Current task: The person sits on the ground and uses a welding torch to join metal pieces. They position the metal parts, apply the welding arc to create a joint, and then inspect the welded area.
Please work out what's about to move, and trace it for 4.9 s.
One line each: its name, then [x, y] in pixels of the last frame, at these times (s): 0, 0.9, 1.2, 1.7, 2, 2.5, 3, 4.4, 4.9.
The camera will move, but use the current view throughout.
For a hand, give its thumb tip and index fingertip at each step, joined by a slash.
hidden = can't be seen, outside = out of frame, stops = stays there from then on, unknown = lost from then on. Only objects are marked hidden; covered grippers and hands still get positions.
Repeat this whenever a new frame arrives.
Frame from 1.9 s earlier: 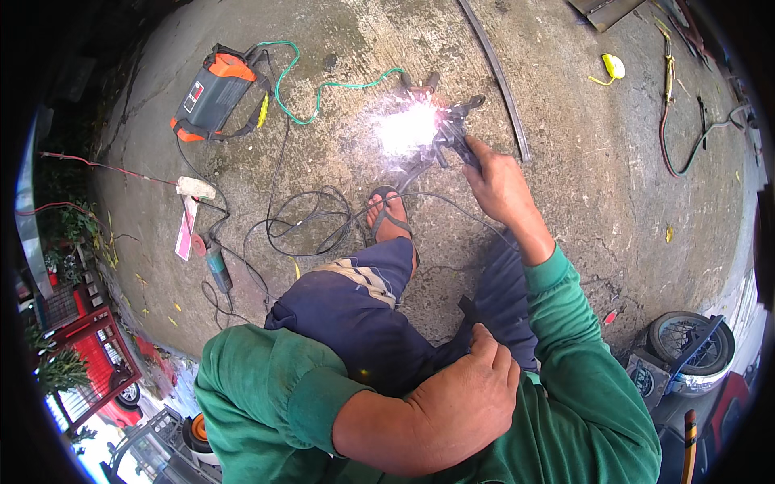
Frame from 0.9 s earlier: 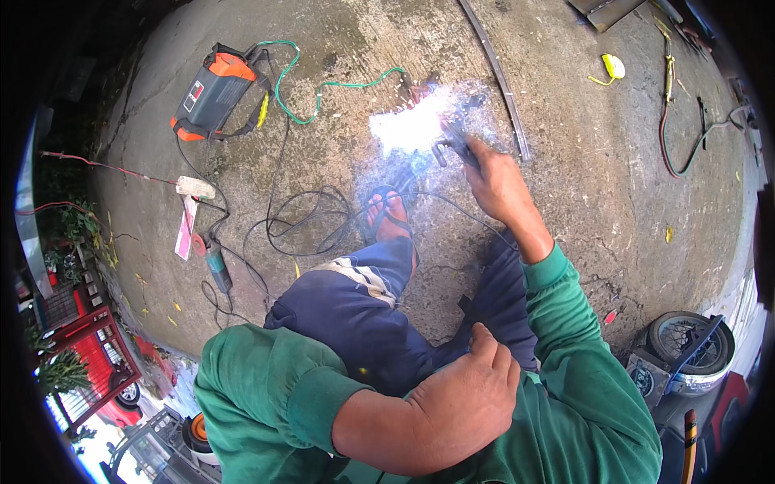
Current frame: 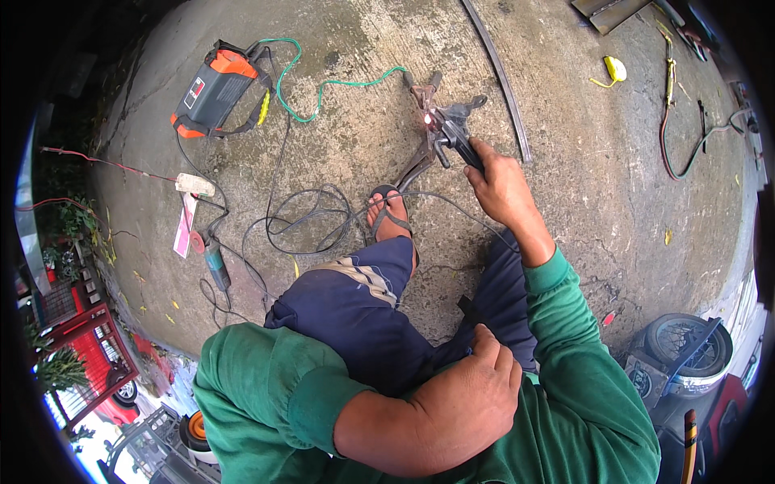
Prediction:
black electrode holder: [458, 139] [459, 142] [456, 142] [462, 131] [460, 138] [457, 140] [455, 142] [518, 140] [605, 203]
right hand: [471, 169]/[473, 141] [469, 169]/[471, 142] [468, 169]/[470, 141] [470, 165]/[476, 136] [472, 170]/[478, 144] [469, 171]/[473, 146] [465, 170]/[471, 151] [516, 171]/[516, 155] [612, 209]/[588, 186]

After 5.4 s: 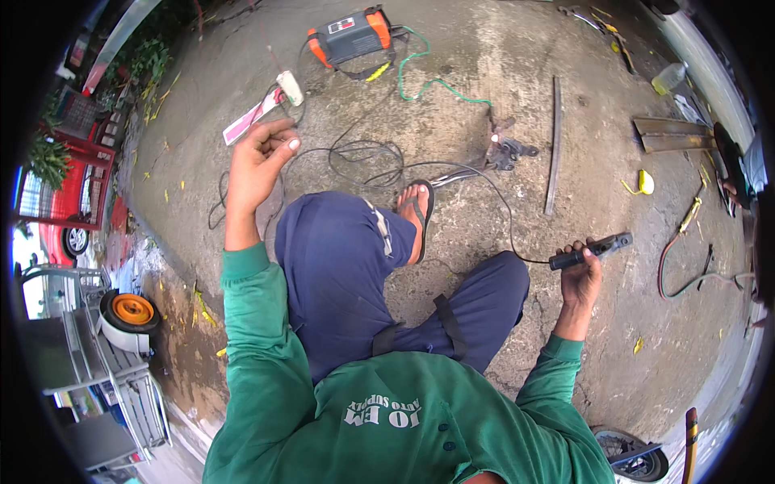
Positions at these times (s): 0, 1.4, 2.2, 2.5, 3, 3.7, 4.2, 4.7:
black electrode holder: [591, 250] [578, 242] [601, 240] [647, 257] [603, 297] [544, 331] [533, 339] [500, 241]
long gray welding rod: hidden hidden [256, 72] [242, 74] [327, 97] [419, 56] [444, 133] [501, 153]
left hand: [298, 139]/[296, 120] [301, 89]/[303, 85] [262, 60]/[259, 66] [229, 69]/[243, 69] [315, 132]/[321, 99] [431, 73]/[434, 73] [450, 132]/[454, 135] [500, 146]/[506, 136]
right hand: [590, 251]/[590, 238] [590, 232]/[585, 229] [619, 233]/[605, 221] [664, 252]/[651, 228] [616, 289]/[610, 279] [528, 309]/[543, 320] [517, 344]/[521, 352] [493, 246]/[490, 238]

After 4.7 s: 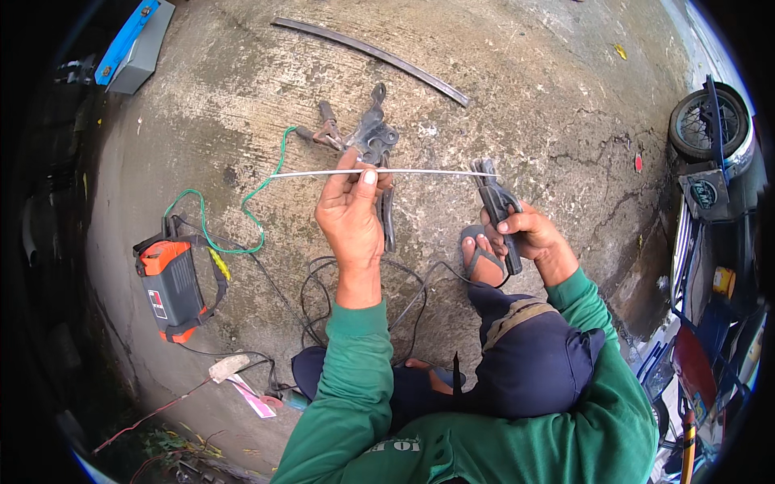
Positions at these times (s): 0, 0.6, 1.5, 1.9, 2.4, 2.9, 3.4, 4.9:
black electrode holder: [498, 212] [466, 234] [454, 251] [503, 237] [634, 280] [581, 155] [572, 168] [503, 283]
long gray welding rod: [378, 172] [336, 229] [328, 241] [340, 175] [464, 106] [461, 41] [399, 107] [387, 231]
left hand: [367, 174]/[350, 151] [313, 237]/[298, 220] [318, 247]/[304, 228] [336, 263]/[335, 248] [286, 263]/[284, 252] [264, 298]/[256, 288] [362, 322]/[342, 300] [513, 353]/[512, 305]
right hand: [503, 228]/[487, 220] [469, 253]/[457, 248] [453, 267]/[446, 258] [496, 298]/[487, 225] [621, 338]/[645, 265] [575, 189]/[567, 149] [585, 222]/[571, 154] [535, 327]/[533, 268]

